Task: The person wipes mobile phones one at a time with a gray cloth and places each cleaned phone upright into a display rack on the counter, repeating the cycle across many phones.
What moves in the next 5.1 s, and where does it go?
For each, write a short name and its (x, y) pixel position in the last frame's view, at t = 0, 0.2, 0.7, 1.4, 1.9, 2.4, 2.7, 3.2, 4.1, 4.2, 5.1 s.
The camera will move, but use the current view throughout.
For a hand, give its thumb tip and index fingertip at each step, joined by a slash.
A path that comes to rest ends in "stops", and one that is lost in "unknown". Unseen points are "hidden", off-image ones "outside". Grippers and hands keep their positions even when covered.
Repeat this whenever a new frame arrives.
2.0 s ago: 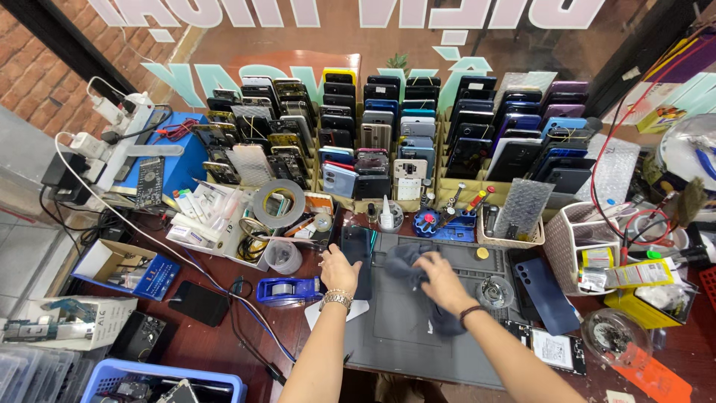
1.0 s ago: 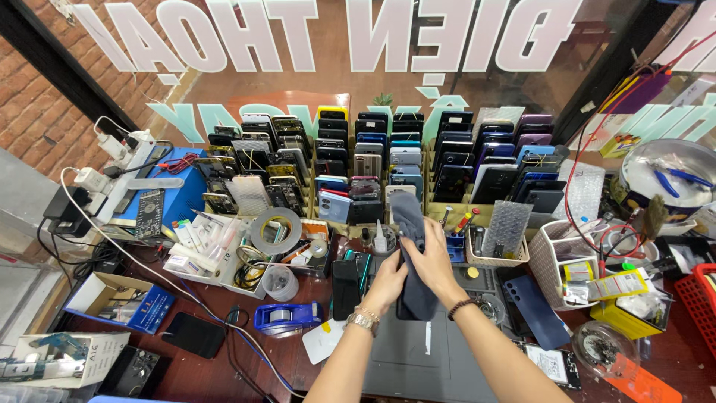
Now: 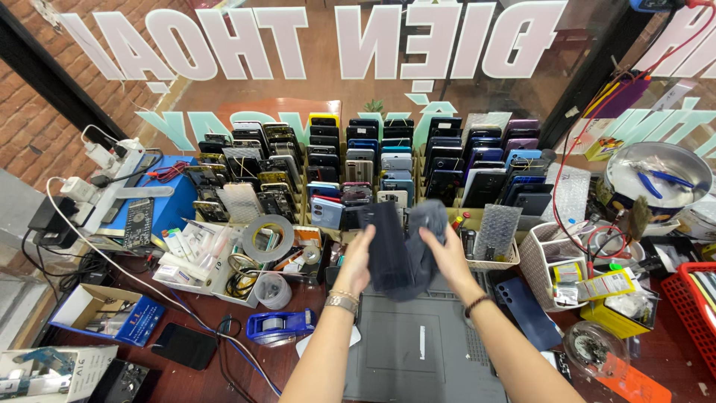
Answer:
gray cloth: (423, 246) (424, 226) (428, 306) (421, 315) (421, 315) (421, 315) (421, 315) (422, 321) (393, 283) (402, 291) (404, 293)
glossy blue phone: (386, 244) (400, 248) (376, 246) (447, 179) (425, 214) (433, 201) (443, 198) stops
black phone with silver edge: (338, 294) (338, 294) (338, 294) (338, 294) (338, 294) (338, 294) (338, 294) (332, 291) (385, 300) (393, 301) (386, 264)
left hand: (370, 224)/(381, 224) (384, 226)/(392, 222) (364, 235)/(363, 231) (394, 206)/(393, 194) (399, 232)/(396, 215) (394, 225)/(390, 212) (360, 234)/(366, 231) (347, 303)/(313, 288) (379, 273)/(389, 268) (382, 274)/(394, 268) (367, 266)/(382, 267)
right hand: (418, 232)/(420, 221) (409, 232)/(409, 225) (422, 316)/(422, 298) (453, 180)/(454, 168) (421, 217)/(418, 209) (420, 208)/(423, 200) (390, 254)/(390, 251) (408, 328)/(404, 288) (385, 296)/(390, 271) (396, 294)/(399, 269) (405, 332)/(402, 306)

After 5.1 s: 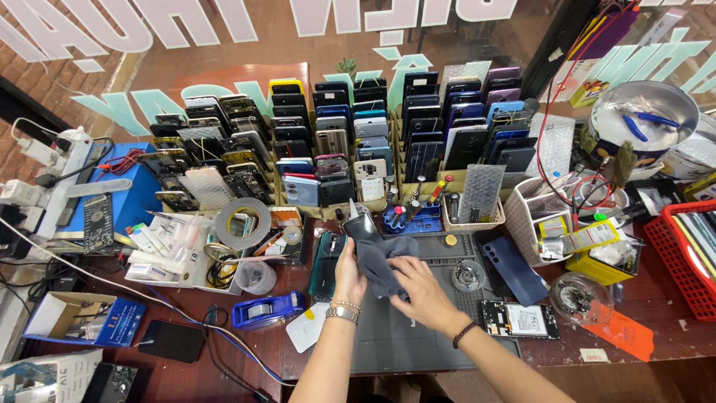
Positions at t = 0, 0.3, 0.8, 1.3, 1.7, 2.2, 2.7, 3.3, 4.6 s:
gray cloth: (384, 264) (414, 252) (426, 258) (418, 288) (418, 288) (418, 288) (418, 288) (418, 288) (410, 283)
black phone with silver edge: (364, 235) (362, 244) (394, 270) (417, 251) (434, 236) (416, 174) (391, 200) (399, 206) (430, 176)
left hand: (351, 236)/(366, 235) (342, 231)/(355, 225) (376, 251)/(396, 250) (411, 247)/(415, 230) (426, 235)/(421, 210) (391, 206)/(389, 192) (388, 223)/(388, 218) (382, 218)/(379, 210) (351, 278)/(312, 257)
right hand: (393, 298)/(389, 273) (414, 257)/(418, 247) (424, 264)/(424, 252) (427, 242)/(416, 232) (442, 229)/(433, 223) (423, 175)/(420, 166) (397, 208)/(396, 207) (404, 204)/(408, 199) (410, 274)/(403, 254)

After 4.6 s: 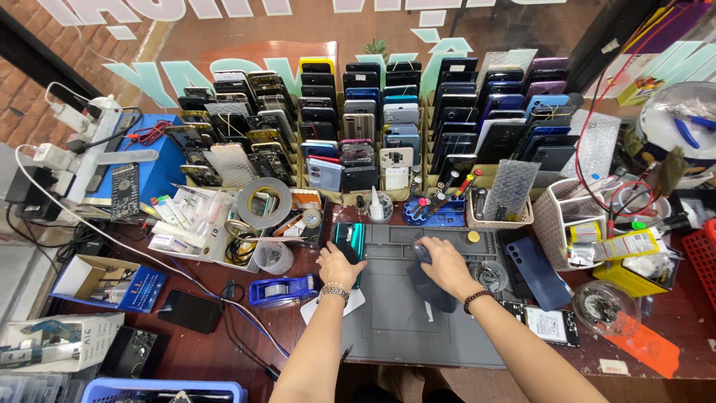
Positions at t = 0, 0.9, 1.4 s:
gray cloth: (430, 278) (394, 239) (429, 219)
teal green phone: (349, 246) (362, 244) (401, 240)
left hand: (365, 265)/(327, 241) (369, 240)/(368, 229) (401, 241)/(398, 220)
right hand: (426, 267)/(420, 247) (403, 257)/(405, 226) (421, 222)/(438, 204)

